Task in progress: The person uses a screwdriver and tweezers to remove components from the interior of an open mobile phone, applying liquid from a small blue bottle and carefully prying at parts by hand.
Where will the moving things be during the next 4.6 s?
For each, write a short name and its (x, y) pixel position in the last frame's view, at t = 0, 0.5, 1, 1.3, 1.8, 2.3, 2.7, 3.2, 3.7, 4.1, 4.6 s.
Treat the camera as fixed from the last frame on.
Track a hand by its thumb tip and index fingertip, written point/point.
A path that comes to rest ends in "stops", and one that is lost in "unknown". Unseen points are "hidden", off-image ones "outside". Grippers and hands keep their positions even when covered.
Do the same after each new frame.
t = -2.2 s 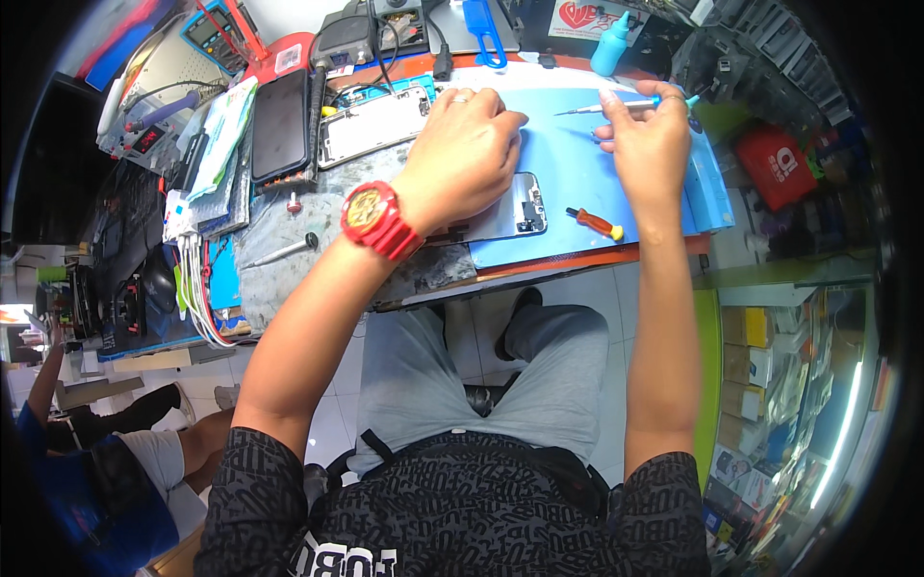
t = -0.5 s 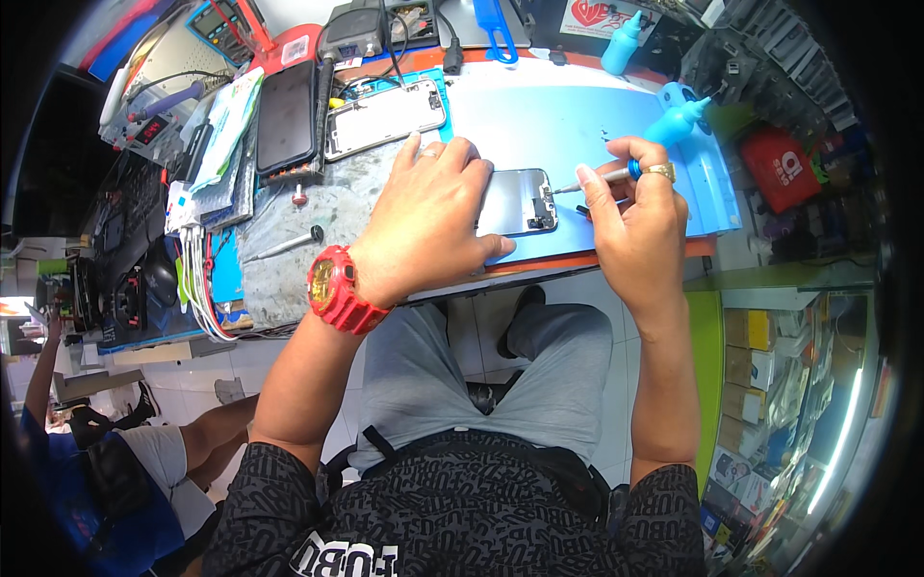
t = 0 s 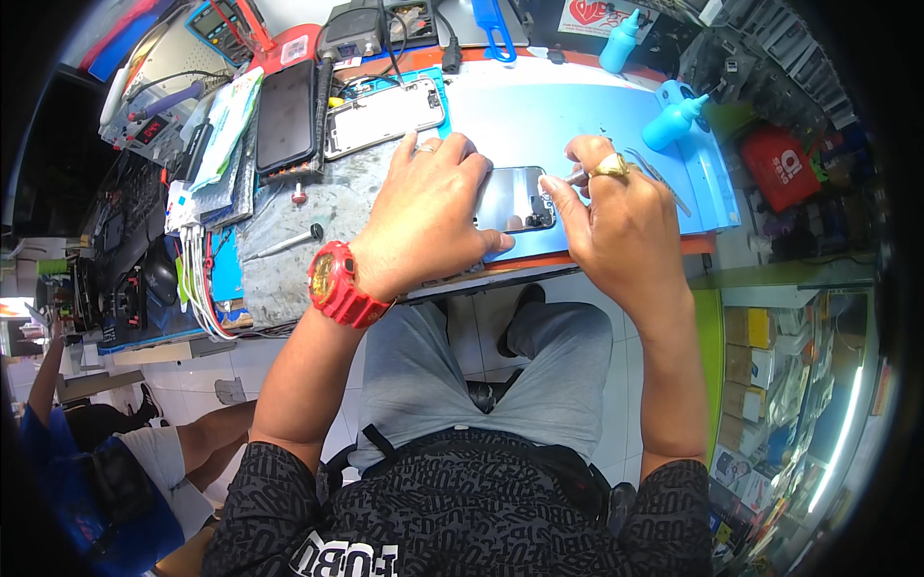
silver screwdriver with blue cap: (579, 177) (576, 171) (577, 166) (582, 167) (614, 154) (616, 129) (624, 130) (574, 180) (550, 180) (587, 141) (557, 90)
left hand: (496, 238)/(480, 171) (499, 236)/(478, 178) (498, 239)/(478, 173) (499, 238)/(479, 171) (502, 180)/(491, 153) (538, 138)/(550, 120) (532, 145)/(548, 121) (480, 214)/(479, 182) (471, 240)/(454, 181) (476, 244)/(453, 175) (477, 241)/(452, 171)
right hand: (564, 179)/(576, 157) (560, 173)/(573, 159) (564, 167)/(581, 141) (567, 166)/(587, 140) (602, 151)/(631, 131) (619, 118)/(639, 123) (631, 119)/(647, 120) (580, 188)/(572, 170) (557, 194)/(550, 176) (580, 162)/(586, 157) (551, 111)/(555, 101)

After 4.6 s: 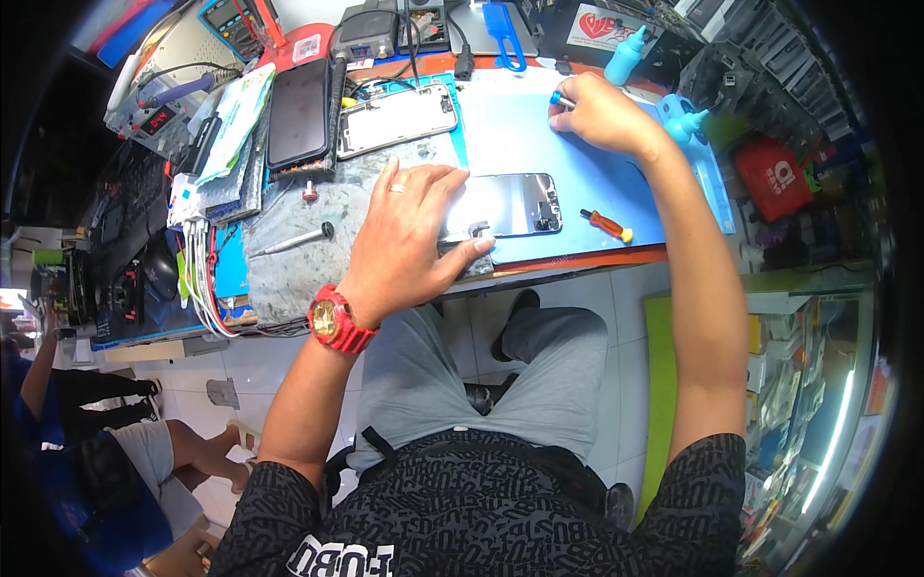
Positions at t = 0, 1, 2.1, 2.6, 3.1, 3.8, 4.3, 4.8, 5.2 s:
silver screwdriver with blue cap: (562, 101) hidden hidden hidden hidden hidden (670, 185) stops
blue squeeze bottle with needle tip: (681, 128) (681, 128) (657, 149) (603, 164) (597, 164) (597, 161) (687, 102) (659, 104) (653, 113)
left hand: (484, 244)/(462, 176) (499, 241)/(490, 172) (500, 239)/(517, 172) (501, 238)/(520, 172) (501, 238)/(520, 171) (501, 239)/(516, 175) (503, 246)/(498, 168) (503, 246)/(497, 172) (493, 228)/(494, 168)
right hand: (556, 120)/(559, 111) (682, 178)/(675, 166) (653, 159)/(654, 123) (613, 168)/(595, 145) (605, 161)/(588, 140) (605, 161)/(588, 141) (669, 106)/(683, 85) (644, 102)/(676, 85) (628, 213)/(637, 195)

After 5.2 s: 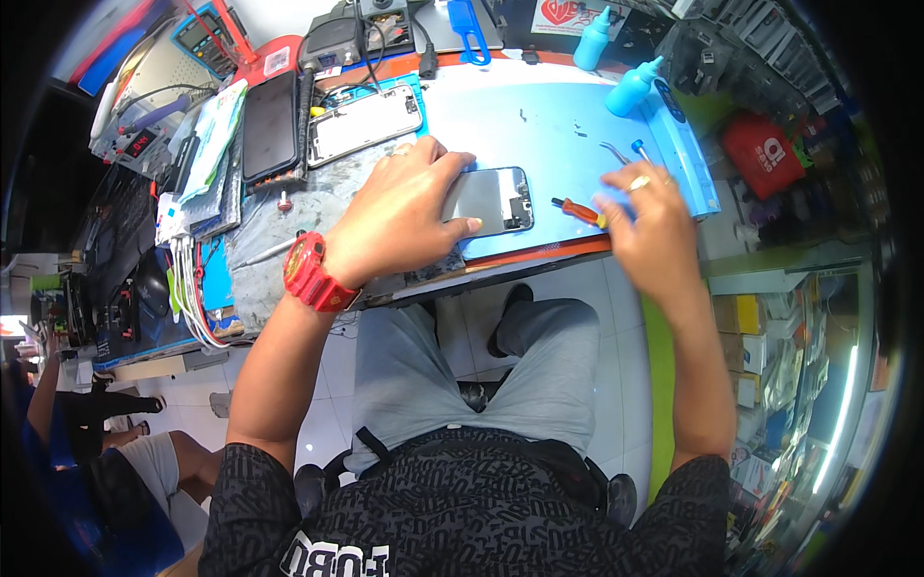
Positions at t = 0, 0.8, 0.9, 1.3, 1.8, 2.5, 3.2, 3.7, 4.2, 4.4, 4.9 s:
phone screen assembly with metal backing: (474, 203) (457, 393) (449, 448) (433, 504) (434, 514) (452, 484) (475, 473) stops
orange pry tool with yellow cap: (580, 212) (622, 360) (575, 415) (498, 488) (493, 504) (552, 451) (548, 452) (546, 453) (544, 447) stops
left hand: (467, 223)/(464, 163) (468, 404)/(455, 383) (461, 455)/(452, 433) (448, 510)/(446, 486) (447, 520)/(449, 497) (456, 491)/(457, 473) (485, 470)/(495, 441) (493, 477)/(504, 440) (492, 474)/(497, 429) (491, 474)/(497, 432) (492, 476)/(497, 437)
right hand: (604, 198)/(613, 179) (624, 365)/(624, 339) (580, 416)/(575, 397) (501, 492)/(494, 483) (495, 511)/(489, 501) (558, 455)/(550, 440) (553, 458)/(560, 436) (551, 458)/(557, 435) (547, 450)/(549, 430) (545, 447)/(546, 429) (542, 442)/(543, 426)

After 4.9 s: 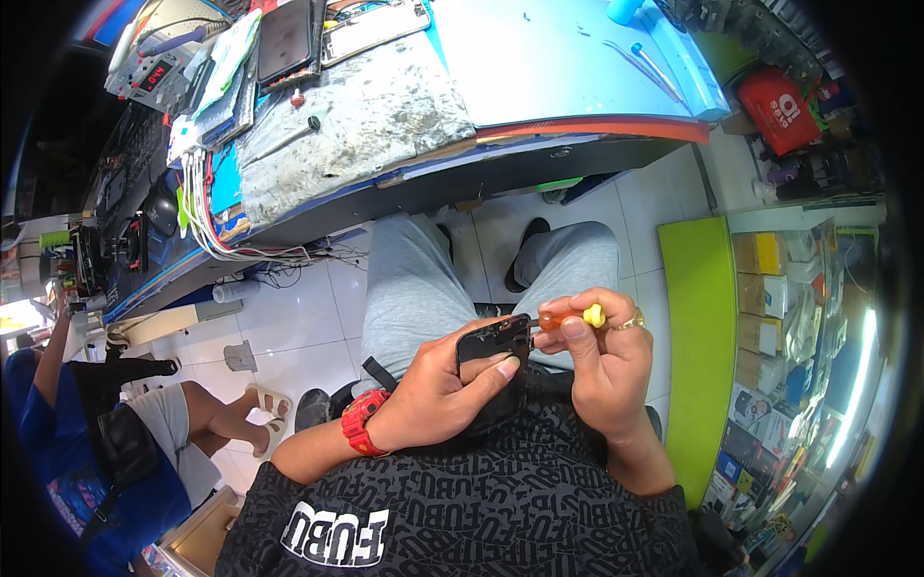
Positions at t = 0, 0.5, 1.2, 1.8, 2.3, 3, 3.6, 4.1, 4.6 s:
left hand: (512, 369)/(517, 326) (511, 372)/(519, 335) (509, 374)/(517, 337) (513, 374)/(520, 334) (511, 378)/(521, 343) stops
right hand: (568, 319)/(567, 302) (577, 313)/(571, 301) (576, 313)/(570, 300) (566, 327)/(568, 311) (578, 319)/(567, 310) (584, 324)/(577, 306) (582, 333)/(579, 312) stops

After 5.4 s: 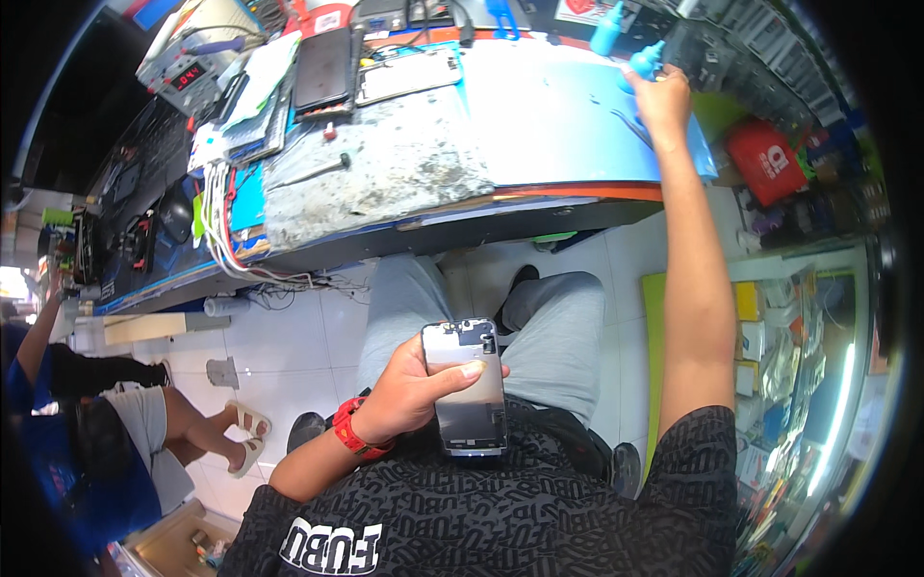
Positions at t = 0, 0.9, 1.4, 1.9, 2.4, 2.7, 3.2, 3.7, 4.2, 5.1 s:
phone screen assembly with metal backing: (466, 388) (475, 395) (476, 401) (479, 404) (481, 405) (480, 405) (477, 402) (470, 396) (470, 391) (482, 392)
blue squeeze bottle with needle tip: (642, 66) (580, 294) (579, 292) (585, 287) (585, 283) (587, 286) (592, 289) (657, 83) (637, 88) (637, 88)
orange pry tool with yellow cap: hidden hidden hidden hidden hidden hidden hidden hidden (679, 129) (549, 327)
left hand: (476, 368)/(482, 340) (490, 374)/(495, 346) (491, 381)/(499, 355) (495, 383)/(500, 358) (497, 385)/(502, 359) (498, 385)/(503, 361) (493, 382)/(499, 356) (484, 378)/(483, 352) (483, 370)/(488, 348) (494, 381)/(496, 354)
right hand: (627, 69)/(662, 66) (624, 303)/(595, 269) (612, 311)/(581, 281) (616, 304)/(584, 280) (611, 305)/(582, 284) (610, 305)/(584, 285) (623, 296)/(603, 264) (642, 80)/(671, 68) (652, 124)/(669, 115) (551, 326)/(555, 306)

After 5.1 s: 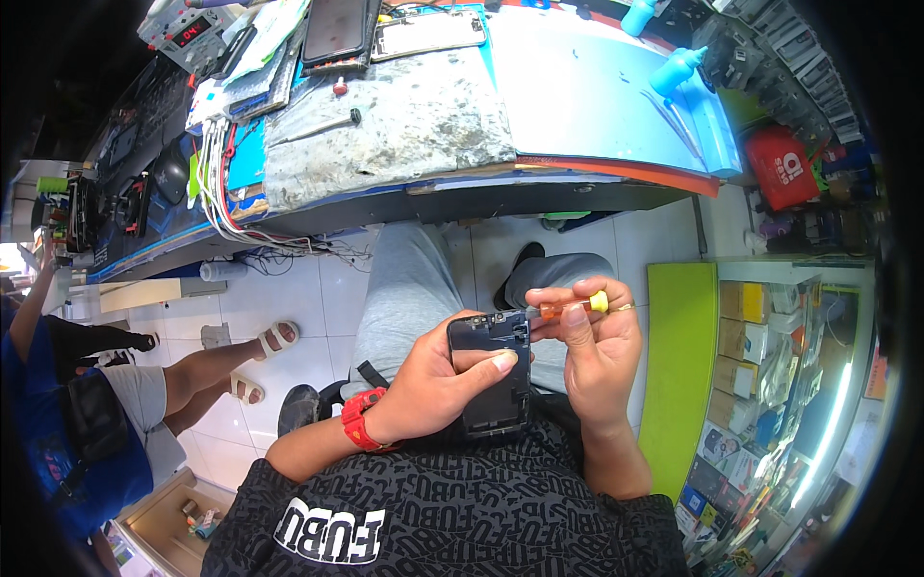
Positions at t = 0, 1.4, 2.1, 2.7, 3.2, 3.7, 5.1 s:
orange pry tool with yellow cap: (569, 309) (562, 327) (564, 327) (564, 327) (564, 330) stops
left hand: (505, 363)/(507, 333) (504, 367)/(508, 344) (508, 371)/(509, 350) (506, 371)/(512, 354) (505, 377)/(509, 360) unknown
right hand: (572, 308)/(576, 287) (559, 328)/(570, 309) (563, 327)/(573, 308) (561, 330)/(571, 311) (561, 332)/(572, 314) stops

